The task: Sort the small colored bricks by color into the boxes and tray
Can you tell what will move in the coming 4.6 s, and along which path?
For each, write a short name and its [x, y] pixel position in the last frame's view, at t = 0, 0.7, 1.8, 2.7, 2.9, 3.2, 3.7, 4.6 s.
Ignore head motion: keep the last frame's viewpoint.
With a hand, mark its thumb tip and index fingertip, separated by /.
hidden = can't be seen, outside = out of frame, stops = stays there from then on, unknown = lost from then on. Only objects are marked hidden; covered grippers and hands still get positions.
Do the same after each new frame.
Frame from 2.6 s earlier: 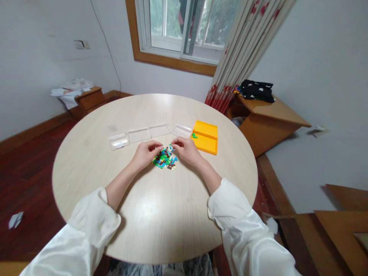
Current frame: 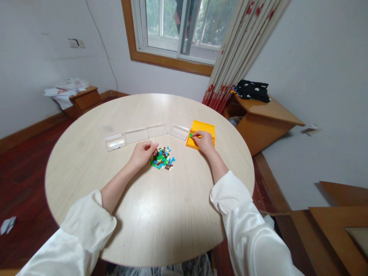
small blue brick: hidden hidden [171, 150] [171, 149] [172, 147] [171, 145] [168, 145] [167, 142]
left hand: [160, 144]/[154, 153] [159, 143]/[154, 153] [155, 146]/[156, 149] [154, 146]/[156, 148] [154, 146]/[156, 148] [154, 146]/[156, 148] [159, 145]/[160, 147] [156, 142]/[158, 145]
right hand: [194, 137]/[191, 137] [198, 130]/[192, 129] [171, 151]/[169, 150] [172, 149]/[169, 149] [173, 148]/[169, 147] [172, 145]/[168, 144] [168, 145]/[168, 145] [169, 144]/[165, 143]

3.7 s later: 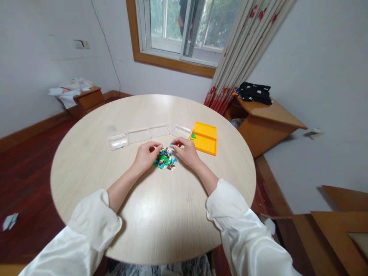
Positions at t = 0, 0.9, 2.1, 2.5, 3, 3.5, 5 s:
small blue brick: [171, 146] [170, 143] [181, 145] [183, 143] stops
left hand: [162, 146]/[163, 148] [160, 143]/[161, 146] [154, 147]/[154, 143] [154, 148]/[154, 144] [154, 146]/[155, 143] [153, 146]/[155, 143] [157, 144]/[159, 144]
right hand: [171, 145]/[171, 146] [172, 145]/[168, 144] [183, 146]/[180, 145] [186, 142]/[183, 141] [186, 139]/[183, 135] [173, 151]/[173, 152] [180, 141]/[174, 139]

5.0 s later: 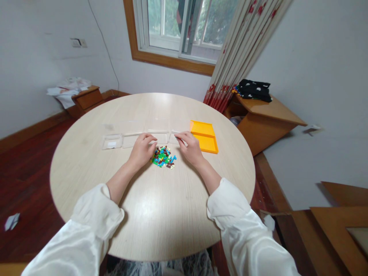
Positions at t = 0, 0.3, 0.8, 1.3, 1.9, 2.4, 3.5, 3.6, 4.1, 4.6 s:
small blue brick: hidden hidden hidden [173, 158] [168, 150] [168, 148] [169, 144] [178, 136] [182, 138] [186, 140]
left hand: [156, 142]/[158, 142] [158, 143]/[159, 144] [159, 145]/[160, 146] [160, 145]/[161, 147] [167, 150]/[168, 152] [167, 148]/[167, 150] [164, 146]/[165, 149] [163, 145]/[164, 149] stops
right hand: [178, 138]/[172, 136] [184, 136]/[180, 135] [180, 149]/[174, 150] [175, 158]/[173, 159] [168, 151]/[169, 151] [169, 149]/[165, 148] [171, 145]/[169, 144] [177, 139]/[176, 138] [182, 139]/[180, 138] [174, 157]/[173, 156]

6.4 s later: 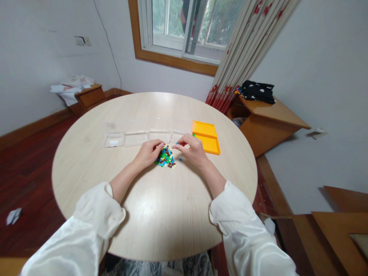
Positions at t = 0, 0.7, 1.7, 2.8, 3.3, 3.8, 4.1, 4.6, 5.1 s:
small blue brick: [181, 160] [181, 160] [181, 160] [179, 146] [179, 146] [181, 142] [185, 142] stops
left hand: [164, 144]/[165, 148] [163, 143]/[165, 149] [163, 144]/[165, 149] [163, 144]/[165, 149] [164, 143]/[165, 150] [164, 144]/[165, 149] [163, 146]/[162, 153] [160, 144]/[156, 152] [157, 147]/[158, 151]
right hand: [172, 145]/[177, 148] [176, 142]/[176, 143] [180, 152]/[178, 151] [180, 145]/[176, 145] [178, 146]/[175, 144] [180, 143]/[180, 142] [188, 137]/[187, 134] [183, 142]/[178, 141] [173, 155]/[168, 154]

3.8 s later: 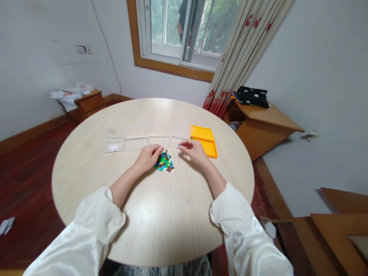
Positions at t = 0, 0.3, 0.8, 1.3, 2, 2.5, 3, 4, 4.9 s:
small blue brick: hidden hidden hidden hidden hidden hidden [171, 163] [174, 159] [186, 144]
left hand: [163, 148]/[164, 154] [162, 150]/[161, 157] [159, 148]/[155, 156] [157, 151]/[157, 155] [152, 150]/[153, 153] [150, 151]/[151, 154] [147, 153]/[148, 157] [147, 154]/[148, 157] [158, 145]/[159, 148]
right hand: [178, 147]/[179, 146] [186, 141]/[185, 139] [181, 147]/[176, 146] [172, 159]/[167, 158] [175, 156]/[172, 158] [177, 160]/[171, 157] [173, 165]/[170, 165] [175, 160]/[173, 160] [189, 145]/[183, 144]

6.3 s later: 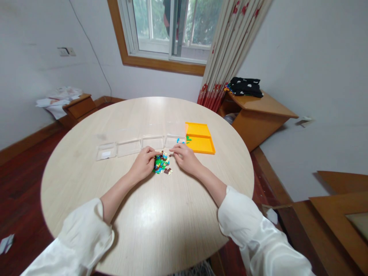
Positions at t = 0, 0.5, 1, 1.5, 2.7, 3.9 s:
small brown brick: hidden hidden hidden hidden [162, 161] [152, 146]
left hand: [152, 158]/[162, 156] [160, 158]/[162, 157] [160, 158]/[163, 159] [162, 162]/[164, 161] [161, 162]/[164, 162] [153, 149]/[155, 143]

